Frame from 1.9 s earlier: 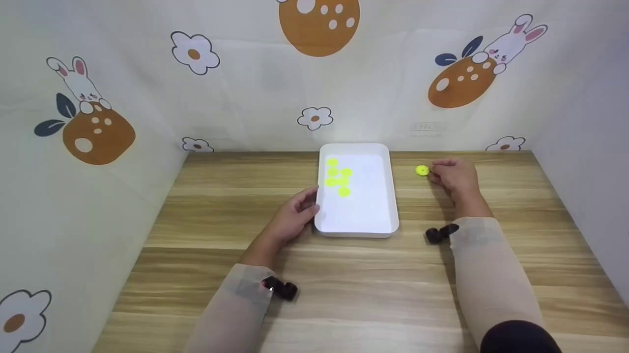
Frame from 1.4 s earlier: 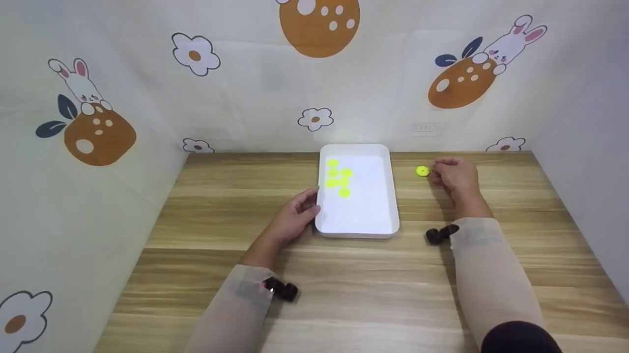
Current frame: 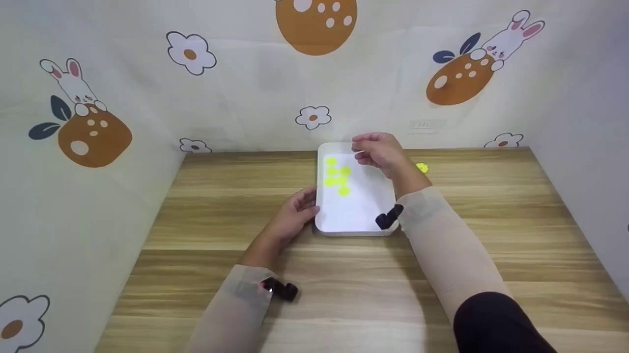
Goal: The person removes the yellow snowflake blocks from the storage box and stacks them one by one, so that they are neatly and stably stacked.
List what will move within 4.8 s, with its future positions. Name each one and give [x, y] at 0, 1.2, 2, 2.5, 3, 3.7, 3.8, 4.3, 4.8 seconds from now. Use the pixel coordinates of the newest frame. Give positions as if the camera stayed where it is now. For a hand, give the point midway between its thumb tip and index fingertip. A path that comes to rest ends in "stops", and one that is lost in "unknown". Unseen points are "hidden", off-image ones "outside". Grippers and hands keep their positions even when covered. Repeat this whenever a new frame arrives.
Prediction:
yellow snowflake block: [345, 171] [345, 171] [347, 171] [348, 166] [345, 156] [356, 139] [363, 139] [400, 143] [417, 152]
right hand: [349, 146] [343, 171] [344, 172] [344, 170] [342, 157] [355, 136] [362, 137] [399, 140] [417, 149]

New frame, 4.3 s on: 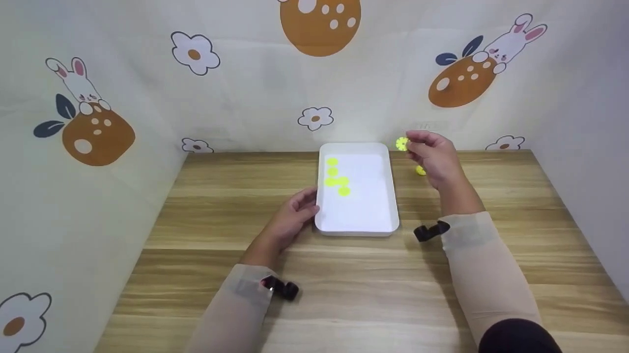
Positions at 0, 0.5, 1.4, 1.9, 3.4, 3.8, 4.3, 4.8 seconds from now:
yellow snowflake block: [402, 144] [419, 154] [423, 169] stops
right hand: [401, 141] [419, 151] [426, 167] [427, 168] [430, 168] [423, 156] [382, 158] [344, 153]

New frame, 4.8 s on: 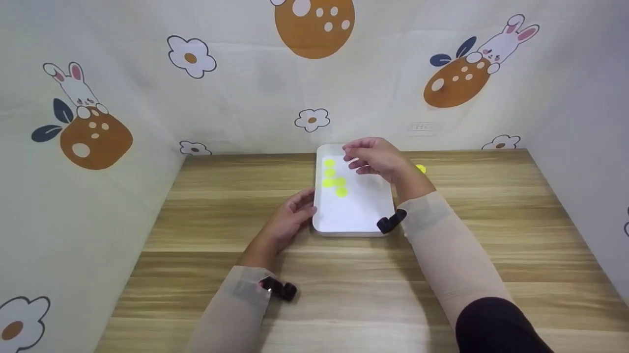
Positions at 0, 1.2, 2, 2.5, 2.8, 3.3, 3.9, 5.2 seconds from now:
yellow snowflake block: [340, 182] [340, 182] [340, 182] [342, 176] [342, 173] [342, 162] [348, 140] [413, 149]
right hand: [341, 154] [335, 175] [339, 183] [339, 179] [341, 172] [340, 161] [346, 140] [412, 147]

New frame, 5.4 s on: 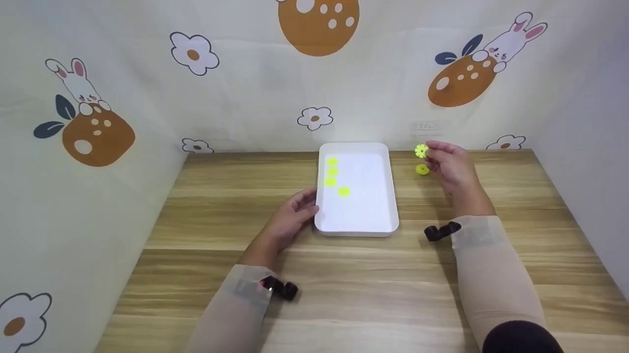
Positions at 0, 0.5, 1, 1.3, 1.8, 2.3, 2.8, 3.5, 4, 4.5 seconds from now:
yellow snowflake block: [422, 151] [426, 162] [424, 166] stops
right hand: [421, 150] [428, 160] [426, 166] [427, 167] [428, 167] [420, 152] [388, 154] [340, 167] [335, 174] [340, 187]

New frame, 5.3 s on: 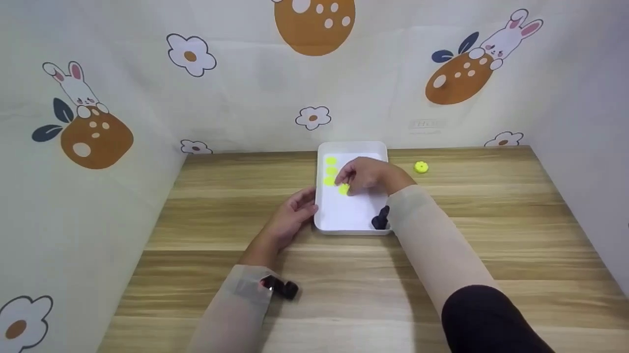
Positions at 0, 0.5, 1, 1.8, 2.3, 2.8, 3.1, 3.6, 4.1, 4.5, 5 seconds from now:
yellow snowflake block: [344, 189] [344, 187] [345, 171] [383, 156] [405, 152] [420, 155] [424, 159] [423, 164] stops
right hand: [342, 192] [340, 188] [340, 170] [380, 154] [403, 149] [421, 152] [425, 158] [427, 163] stops

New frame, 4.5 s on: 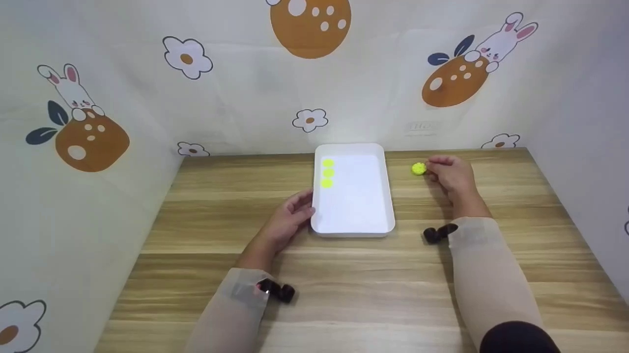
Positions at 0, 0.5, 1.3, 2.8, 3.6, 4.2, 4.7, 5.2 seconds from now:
right hand: [423, 166] [424, 166] [428, 160] [331, 145] [327, 160] [326, 163] [328, 164] [329, 159]

